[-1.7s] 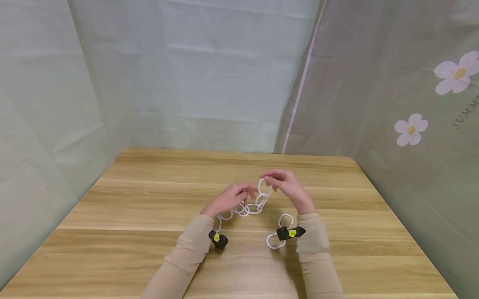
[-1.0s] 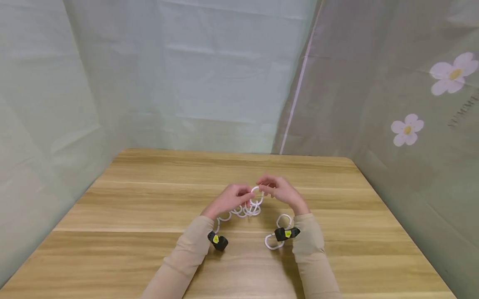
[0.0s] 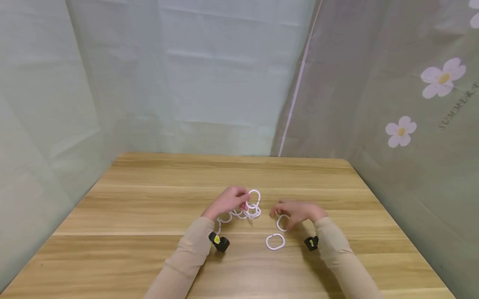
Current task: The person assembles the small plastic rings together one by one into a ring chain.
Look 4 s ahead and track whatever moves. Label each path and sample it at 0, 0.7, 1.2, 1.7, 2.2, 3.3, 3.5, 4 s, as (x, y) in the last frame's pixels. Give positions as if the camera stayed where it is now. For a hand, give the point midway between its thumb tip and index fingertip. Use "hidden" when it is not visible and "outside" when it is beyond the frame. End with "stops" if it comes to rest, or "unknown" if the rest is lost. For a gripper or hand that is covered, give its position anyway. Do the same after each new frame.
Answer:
white plastic ring: (284, 223) (280, 208) (261, 191) (258, 188) (256, 186) (257, 182) (259, 184) (256, 190)
left hand: (242, 201) (241, 200) (236, 192) (235, 190) (236, 191) (236, 194) (236, 195) (240, 195)
right hand: (273, 226) (269, 209) (251, 189) (250, 186) (247, 187) (253, 178) (253, 177) (248, 182)

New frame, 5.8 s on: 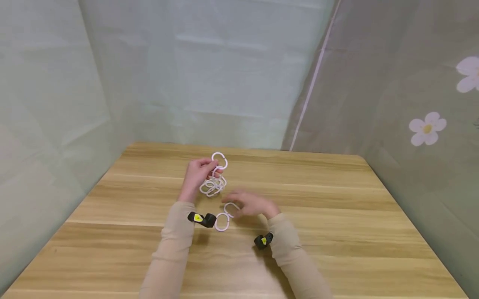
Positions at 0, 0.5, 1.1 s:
white plastic ring: (219, 161) (224, 166) (232, 172)
white plastic ring: (232, 210) (239, 211) (252, 205)
left hand: (210, 163) (214, 169) (221, 175)
right hand: (220, 210) (227, 214) (241, 200)

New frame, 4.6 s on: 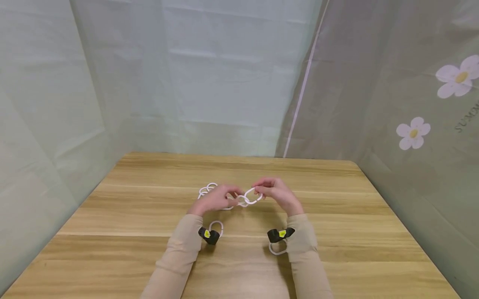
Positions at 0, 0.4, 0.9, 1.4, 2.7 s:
white plastic ring: (242, 200) (242, 208) (241, 211) (243, 213) hidden
white plastic ring: (278, 247) (278, 247) (278, 247) (278, 247) (262, 203)
right hand: (246, 188) (242, 192) (243, 192) (261, 232) (244, 204)

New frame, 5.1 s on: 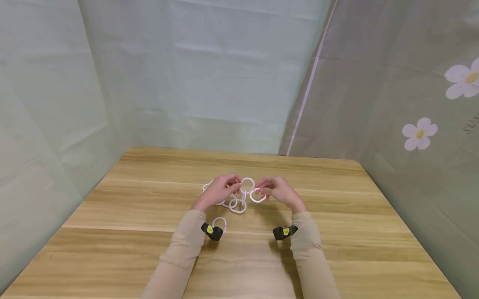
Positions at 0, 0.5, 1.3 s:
white plastic ring: (247, 185) (250, 190) (245, 195)
white plastic ring: (257, 195) (257, 194) (254, 184)
right hand: (250, 191) (250, 188) (250, 181)

